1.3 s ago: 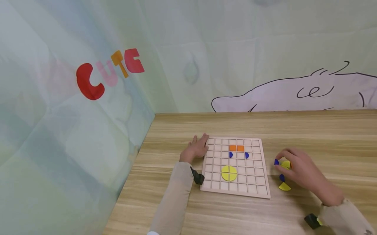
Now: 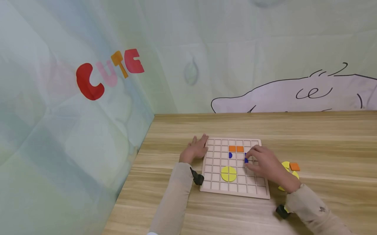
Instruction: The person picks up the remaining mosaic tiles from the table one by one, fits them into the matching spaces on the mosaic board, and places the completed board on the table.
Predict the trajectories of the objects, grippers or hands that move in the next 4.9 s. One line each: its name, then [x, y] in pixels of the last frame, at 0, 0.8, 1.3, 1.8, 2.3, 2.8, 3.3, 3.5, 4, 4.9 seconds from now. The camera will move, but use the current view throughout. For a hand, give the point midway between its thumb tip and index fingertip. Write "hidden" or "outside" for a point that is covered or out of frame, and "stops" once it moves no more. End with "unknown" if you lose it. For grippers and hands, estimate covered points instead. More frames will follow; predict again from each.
blue semicircle tile: [246, 161] [233, 160] [231, 161] stops
yellow quarter-circle tile: hidden [283, 170] [283, 170] [283, 170] [283, 170] [283, 170] [283, 170] [283, 170] [281, 169] [266, 160]
right hand: [237, 162] [224, 161] [223, 162] [224, 162] [227, 158] [250, 150] [270, 164] [277, 169] [276, 170] [259, 162]

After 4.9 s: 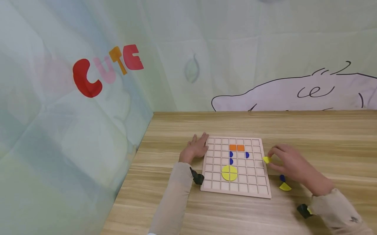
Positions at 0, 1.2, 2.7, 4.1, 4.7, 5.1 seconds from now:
yellow quarter-circle tile: [267, 160] [243, 169] stops
yellow quarter-circle tile: [286, 163] [286, 163] hidden [284, 161] [277, 159] [268, 162]
right hand: [260, 161] [236, 168] [247, 162] [276, 163] [270, 161] [261, 163]

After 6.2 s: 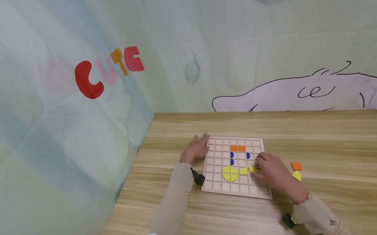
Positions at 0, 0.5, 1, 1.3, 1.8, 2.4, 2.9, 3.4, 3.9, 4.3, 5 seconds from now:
yellow quarter-circle tile: [297, 176] [297, 176] [297, 176] [297, 176] [297, 176] [291, 174] [290, 172] [287, 169] [275, 160] [262, 165] [248, 175]
right hand: [246, 171] [245, 174] [249, 168] [264, 161] [286, 169] [281, 175] [278, 174] [277, 169] [266, 161] [253, 166] [238, 176]

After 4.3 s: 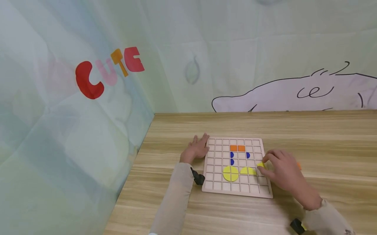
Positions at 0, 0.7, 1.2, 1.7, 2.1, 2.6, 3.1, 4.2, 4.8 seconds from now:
yellow quarter-circle tile: [262, 165] [248, 174] [245, 177] stops
yellow quarter-circle tile: [286, 187] [286, 187] [286, 187] [286, 187] [285, 186] [284, 184] [286, 186] [268, 176] [253, 179]
right hand: [253, 166] [238, 176] [237, 177] [239, 175] [258, 172] [276, 184] [275, 187] [258, 177] [245, 179]

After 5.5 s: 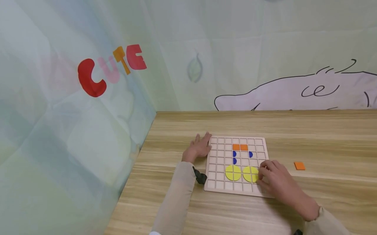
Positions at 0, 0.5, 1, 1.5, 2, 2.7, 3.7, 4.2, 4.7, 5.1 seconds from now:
blue semicircle tile: [286, 178] [286, 178] [286, 178] [284, 175] [284, 173] [274, 163] [255, 160] [252, 162] stops
right hand: [250, 180] [265, 169] [279, 175] [277, 177] [278, 176] [267, 163] [249, 159] [249, 161] stops

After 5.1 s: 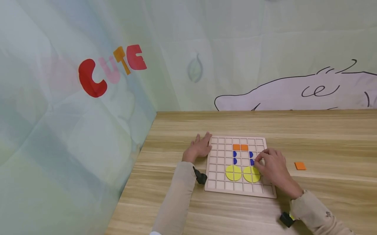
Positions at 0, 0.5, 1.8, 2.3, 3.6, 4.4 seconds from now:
orange square tile: [300, 166] [300, 166] [300, 165] [298, 165] [261, 148] [253, 147]
right hand: [248, 162] [256, 160] [290, 165] [289, 164] [253, 148] [246, 147]

